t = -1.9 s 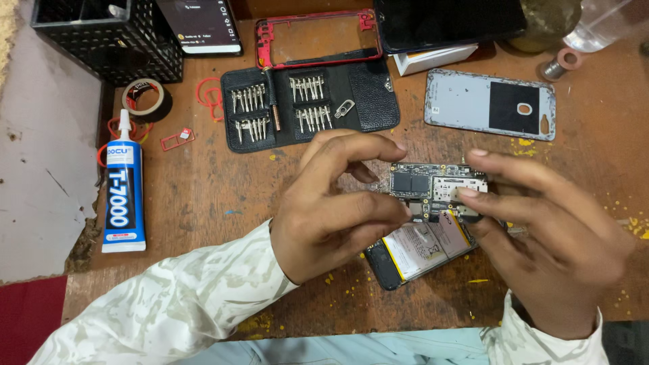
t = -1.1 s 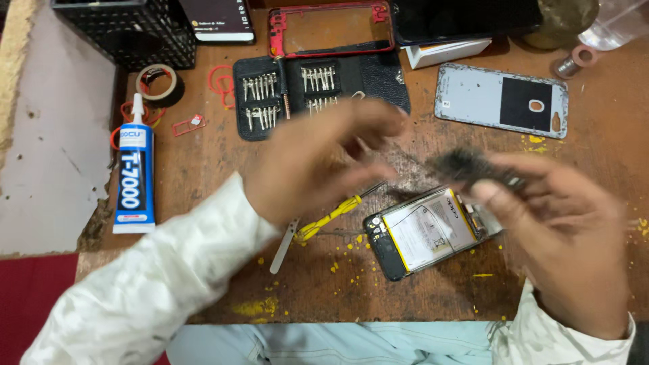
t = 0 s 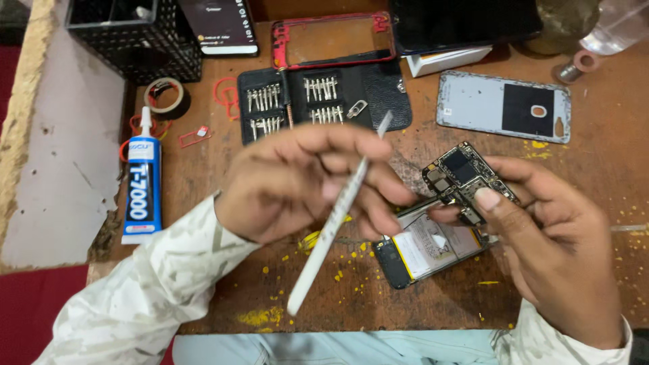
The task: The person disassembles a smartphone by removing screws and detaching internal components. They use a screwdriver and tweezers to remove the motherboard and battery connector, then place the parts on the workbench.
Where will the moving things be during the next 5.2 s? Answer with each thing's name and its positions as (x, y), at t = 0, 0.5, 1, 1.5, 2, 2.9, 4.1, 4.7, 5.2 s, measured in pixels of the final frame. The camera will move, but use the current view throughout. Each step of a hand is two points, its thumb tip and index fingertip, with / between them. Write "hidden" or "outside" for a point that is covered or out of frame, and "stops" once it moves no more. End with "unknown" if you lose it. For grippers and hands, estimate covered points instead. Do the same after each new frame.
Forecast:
small phone motherboard: (467, 181) (461, 198) (453, 211) (444, 213) stops
metal tweezers: (340, 211) (320, 227) (324, 238) (317, 238) (319, 235) (327, 253) (339, 258) stops
left hand: (333, 193)/(384, 146) (366, 219)/(377, 190) (387, 226)/(385, 207) (390, 236)/(367, 218) (392, 231)/(369, 220) (405, 252)/(377, 214) (397, 269)/(386, 212) (399, 266)/(387, 211) (395, 271)/(383, 216)
right hand: (486, 197)/(473, 166) (473, 209)/(471, 186) (457, 219)/(457, 181) (447, 222)/(448, 186) (447, 227)/(447, 193) (451, 226)/(454, 186) (450, 224)/(451, 182) stops

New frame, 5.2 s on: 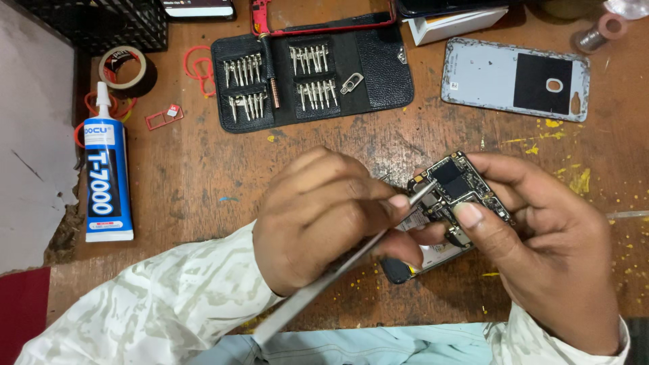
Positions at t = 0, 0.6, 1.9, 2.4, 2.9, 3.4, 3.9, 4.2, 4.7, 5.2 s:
small phone motherboard: (457, 197) (458, 196) (445, 203) (440, 204) (439, 203) (437, 201) (427, 199) (434, 202) (434, 215) (437, 212)
metal tweezers: (345, 262) (352, 267) (343, 253) (340, 254) (341, 253) (340, 251) (342, 260) (353, 275) (335, 275) (339, 274)
left hand: (407, 273)/(396, 211) (407, 276)/(399, 218) (397, 235)/(385, 222) (398, 227)/(395, 211) (396, 229)/(395, 210) (394, 226)/(388, 212) (410, 233)/(396, 227) (393, 250)/(406, 234) (386, 250)/(379, 237) (396, 243)/(386, 234)
right hand: (466, 207)/(467, 160) (468, 209)/(470, 160) (450, 214)/(442, 173) (444, 219)/(437, 178) (441, 220)/(434, 177) (442, 220)/(433, 176) (444, 231)/(437, 167) (449, 229)/(432, 181) (452, 217)/(450, 181) (454, 218)/(453, 176)

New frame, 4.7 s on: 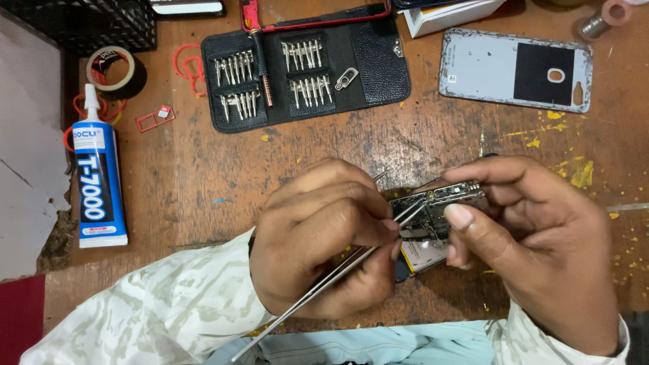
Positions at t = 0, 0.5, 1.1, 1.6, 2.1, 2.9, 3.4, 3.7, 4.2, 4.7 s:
small phone motherboard: (436, 210) (440, 210) (439, 212) (439, 212) (439, 212) (438, 210) (441, 210) (443, 206) (435, 213) (424, 196)
metal tweezers: (331, 279) (335, 278) (337, 277) (335, 278) (335, 279) (339, 279) (332, 277) (334, 260) (336, 245) (320, 242)
left hand: (384, 252)/(377, 239) (395, 244)/(384, 236) (397, 246)/(394, 234) (392, 243)/(387, 234) (391, 243)/(385, 237) (392, 245)/(393, 237) (389, 245)/(381, 231) (404, 243)/(384, 214) (406, 233)/(395, 201) (391, 203)/(382, 194)
right hand: (455, 213)/(453, 175) (456, 213)/(457, 169) (456, 212)/(457, 170) (456, 212)/(454, 172) (458, 213)/(458, 169) (449, 214)/(449, 174) (450, 213)/(449, 175) (452, 210)/(447, 175) (446, 222)/(439, 173) (440, 223)/(446, 172)

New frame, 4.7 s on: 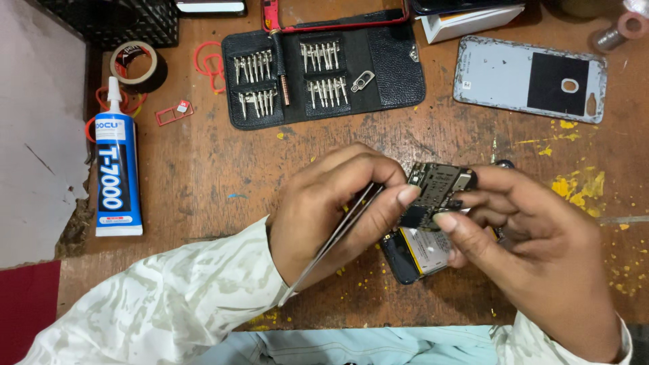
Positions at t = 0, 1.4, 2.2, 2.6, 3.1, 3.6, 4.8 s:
metal tweezers: (339, 233) (343, 242) (364, 271) (241, 202) (247, 219) (247, 194) (247, 194)
opened phone body with battery: (434, 239) (434, 239) (434, 239) (434, 239) (434, 239) (434, 239) (604, 177)
left hand: (406, 199)/(397, 191) (406, 210)/(398, 193) (400, 260)/(401, 231) (227, 205)/(259, 169) (240, 196)/(259, 166) (399, 314)/(404, 252) (581, 251)/(576, 165)
right hand: (451, 221)/(457, 174) (448, 208)/(448, 162) outside outside/(552, 349) outside/(509, 364) outside/(399, 336) (391, 308)/(382, 273)

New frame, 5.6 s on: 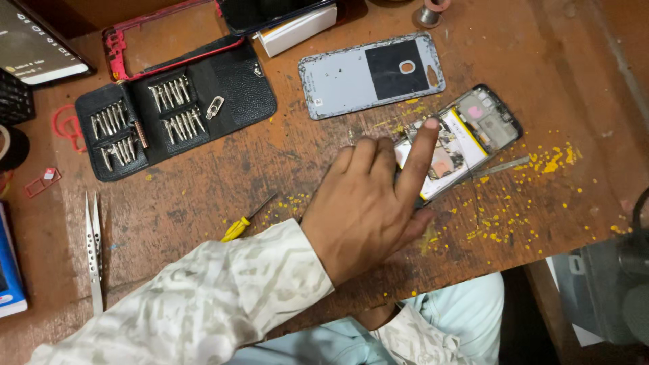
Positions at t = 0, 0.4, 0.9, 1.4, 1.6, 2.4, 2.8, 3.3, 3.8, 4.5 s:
yellow screwdriver: (239, 227) (239, 227) (239, 227) (239, 227) (239, 227) (197, 237) (148, 266) (286, 215) (295, 238) (294, 238)
opened phone body with battery: (448, 149) (376, 199) (319, 223) (301, 226) stops
left hand: (432, 219)/(421, 119) (347, 264)/(330, 174) (274, 289)/(242, 211) (233, 289)/(190, 210) (223, 292)/(187, 230) (200, 293)/(209, 237) (155, 291)/(178, 255) (317, 213)/(307, 198) (303, 252)/(306, 237) (304, 257)/(302, 238)
right hand: (325, 319)/(313, 289) (328, 318)/(313, 290) (321, 341)/(301, 316) outside/(435, 364) (413, 246)/(416, 212) (374, 260)/(373, 212) (391, 262)/(364, 179) (372, 255)/(353, 188) (370, 247)/(359, 184) (367, 248)/(356, 187)

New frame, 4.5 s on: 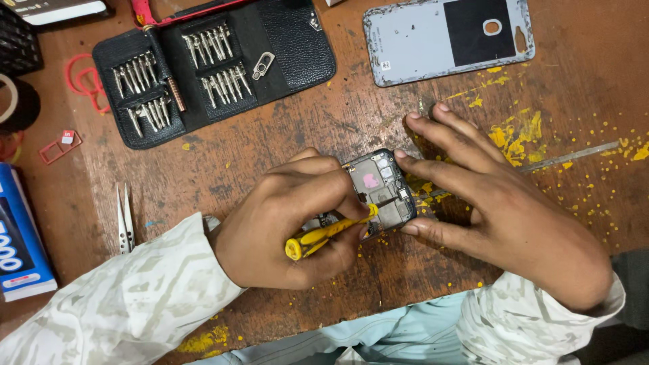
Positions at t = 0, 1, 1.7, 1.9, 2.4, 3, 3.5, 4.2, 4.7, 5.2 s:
small phone motherboard: (319, 220) (319, 220) (319, 220) (319, 220) (319, 220) (319, 220) (319, 220) (307, 210) (249, 196) (223, 215)
yellow screwdriver: (341, 226) (341, 233) (339, 223) (283, 158) (292, 167) (302, 167) (302, 169) (286, 166) (220, 150) (192, 175)
left hand: (343, 246)/(345, 224) (350, 249)/(351, 232) (357, 227)/(363, 210) (332, 203)/(323, 156) (315, 273)/(326, 164) (316, 267)/(334, 163) (316, 270)/(334, 164) (304, 255)/(314, 152) (256, 235)/(248, 134) (236, 249)/(229, 160)
right hand: (412, 234)/(399, 162) (412, 234)/(401, 166) (413, 233)/(401, 162) (412, 236)/(399, 165) (427, 204)/(413, 179) (427, 202)/(413, 180) (422, 209)/(415, 185) (426, 212)/(419, 182) (415, 272)/(368, 266) (411, 262)/(388, 254)

